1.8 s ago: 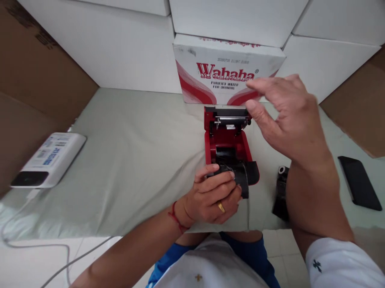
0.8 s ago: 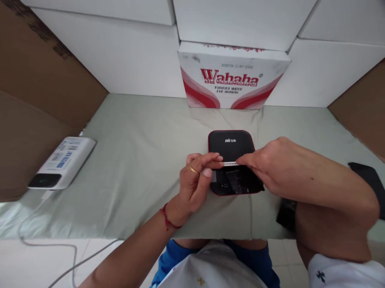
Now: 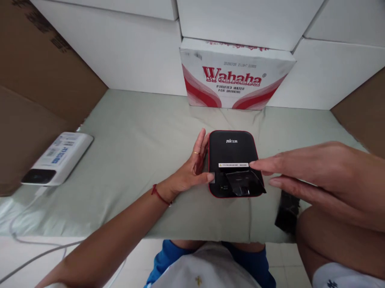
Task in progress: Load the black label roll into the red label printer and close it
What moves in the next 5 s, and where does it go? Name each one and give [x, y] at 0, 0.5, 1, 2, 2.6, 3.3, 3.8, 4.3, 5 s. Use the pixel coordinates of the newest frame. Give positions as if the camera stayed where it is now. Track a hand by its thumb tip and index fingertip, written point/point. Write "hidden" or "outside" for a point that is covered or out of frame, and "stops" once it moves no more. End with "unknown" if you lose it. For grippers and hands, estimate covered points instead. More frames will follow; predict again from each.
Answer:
red label printer with black lid: [235, 163] [230, 160] [227, 157] [229, 159] [231, 157] [225, 157] [223, 158] [218, 164] [229, 162]
black label roll with white core: [242, 182] [242, 182] [234, 164] [256, 211] stops
black label roll with white core: [288, 210] [288, 210] [288, 210] [288, 210] [301, 225] [238, 174] [231, 180] stops
left hand: [214, 180]/[204, 127] [216, 179]/[207, 130] [216, 178]/[207, 128] [214, 173]/[206, 127] [202, 152]/[207, 130] [203, 149]/[213, 136] [201, 148]/[211, 134] [195, 175]/[203, 136] [213, 176]/[222, 160]
right hand: [276, 179]/[244, 173] [277, 183]/[248, 183] [234, 157]/[232, 155] [287, 171]/[282, 163] [318, 240]/[277, 210] [229, 160]/[232, 166] [240, 133]/[235, 128] [257, 158]/[240, 146] [249, 180]/[244, 162]

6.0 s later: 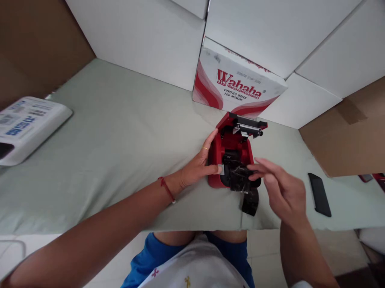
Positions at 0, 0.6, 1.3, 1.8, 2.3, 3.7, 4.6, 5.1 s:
black label roll with white core: [250, 202] [250, 202] [250, 202] [270, 171] [241, 172] [248, 177] [246, 179] [236, 162]
black label roll with white core: [235, 162] [237, 153] [269, 194] [265, 200] stops
left hand: [225, 171]/[218, 127] [225, 171]/[218, 129] [223, 169]/[219, 129] [225, 170]/[221, 130] [224, 170]/[221, 131] [217, 164]/[229, 162] [225, 170]/[215, 126] [222, 164]/[218, 128]
right hand: [259, 175]/[249, 162] [244, 157]/[237, 150] [263, 172]/[258, 164] [273, 177]/[255, 166] [235, 159]/[234, 164] [266, 171]/[247, 163] [245, 199]/[239, 185] [239, 153]/[232, 150]

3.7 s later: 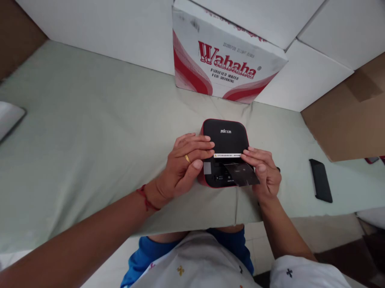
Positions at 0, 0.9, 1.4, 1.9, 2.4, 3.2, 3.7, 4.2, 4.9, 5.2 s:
red label printer with black lid: [224, 153] [223, 152] [219, 148] [218, 149] [223, 151] [221, 151] [218, 149] [218, 148] [224, 150] [225, 150]
black label roll with white core: [241, 173] [237, 176] [228, 156] [247, 150] [240, 214] stops
black label roll with white core: [278, 171] [278, 171] [278, 171] [278, 171] [265, 187] [270, 199] [229, 159] [221, 166] [224, 165] [225, 164]
left hand: [200, 163]/[217, 158] [213, 168]/[200, 117] [209, 160]/[205, 119] [210, 160]/[207, 121] [206, 152]/[205, 121] [206, 150]/[206, 122] [205, 148]/[207, 123] [205, 147]/[207, 123] [186, 119]/[195, 100] [200, 104]/[217, 101]
right hand: [260, 166]/[239, 158] [237, 198]/[229, 183] [230, 146]/[222, 143] [252, 156]/[248, 143] [259, 169]/[256, 163] [281, 202]/[254, 184] [226, 149]/[223, 154] [228, 161]/[216, 149] [247, 188]/[235, 186] [241, 190]/[233, 186]

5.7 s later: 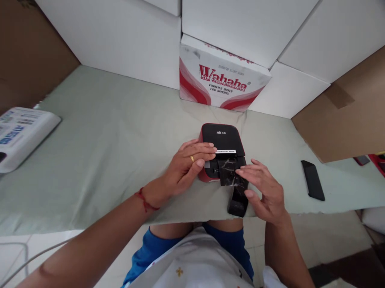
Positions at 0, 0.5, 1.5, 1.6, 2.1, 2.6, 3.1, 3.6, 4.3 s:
black label roll with white core: [238, 203] [238, 203] [238, 203] [238, 203] [238, 203] [238, 203] [238, 203] [253, 198] [216, 149]
black label roll with white core: [231, 172] [231, 172] [223, 161] [219, 156] [217, 144] [263, 157] [256, 171] [265, 163] [265, 163]
left hand: [203, 160]/[219, 156] [204, 161]/[215, 137] [209, 163]/[201, 122] [210, 163]/[202, 123] [188, 151]/[188, 151] [187, 161]/[190, 164] [193, 153]/[198, 148] [192, 147]/[192, 151] [207, 190]/[220, 177]
right hand: [244, 190]/[237, 174] [250, 167]/[238, 149] [233, 181]/[222, 175] [234, 181]/[222, 174] [248, 130]/[245, 125] [291, 138]/[279, 126] [249, 172]/[244, 167] [251, 197]/[239, 194] [219, 146]/[215, 148]

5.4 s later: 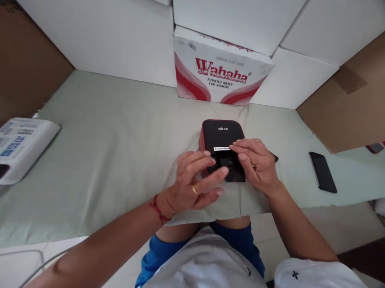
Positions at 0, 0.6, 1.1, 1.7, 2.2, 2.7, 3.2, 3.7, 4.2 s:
black label roll with white core: [232, 169] [232, 169] [230, 174] [223, 150] [226, 145] [248, 181] [244, 189] stops
black label roll with white core: [274, 158] [274, 158] [274, 158] [274, 158] [274, 158] [274, 158] [265, 167] [227, 149] [218, 153]
left hand: [218, 185]/[228, 169] [209, 160]/[209, 132] [211, 155]/[193, 120] [209, 159]/[197, 121] [204, 149]/[202, 127] [188, 155]/[189, 155] [191, 159]/[194, 159] [200, 169]/[208, 156] [218, 181]/[233, 177]
right hand: [241, 154]/[227, 147] [241, 171]/[241, 142] [232, 182]/[221, 172] [231, 146]/[222, 143] [229, 146]/[226, 142] [257, 156]/[253, 154] [270, 164]/[265, 158] [237, 150]/[221, 149] [222, 148]/[219, 150]

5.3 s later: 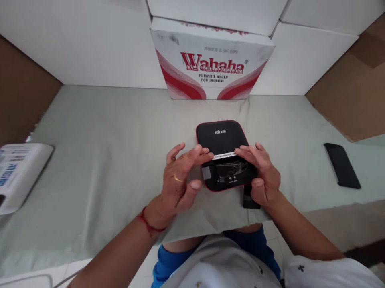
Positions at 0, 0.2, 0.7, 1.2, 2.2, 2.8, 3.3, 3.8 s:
red label printer with black lid: [224, 154] [224, 154] [223, 153] [221, 149] [223, 147] [226, 146] [224, 147] [222, 145]
black label roll with white core: [250, 198] [250, 198] [250, 198] [250, 198] [250, 198] [250, 198] [265, 167] [227, 148]
black label roll with white core: [232, 170] [232, 170] [231, 181] [223, 159] [250, 145] [272, 168] [259, 195] [259, 195]
left hand: [201, 185]/[203, 147] [202, 180]/[208, 144] [207, 172]/[186, 127] [210, 171]/[191, 124] [210, 169]/[196, 125] stops
right hand: [255, 182]/[246, 149] [254, 175]/[241, 150] [221, 196]/[224, 170] [238, 202]/[229, 190] [252, 152]/[241, 137] [261, 156]/[255, 148] [272, 174]/[250, 162] [229, 144]/[222, 145]

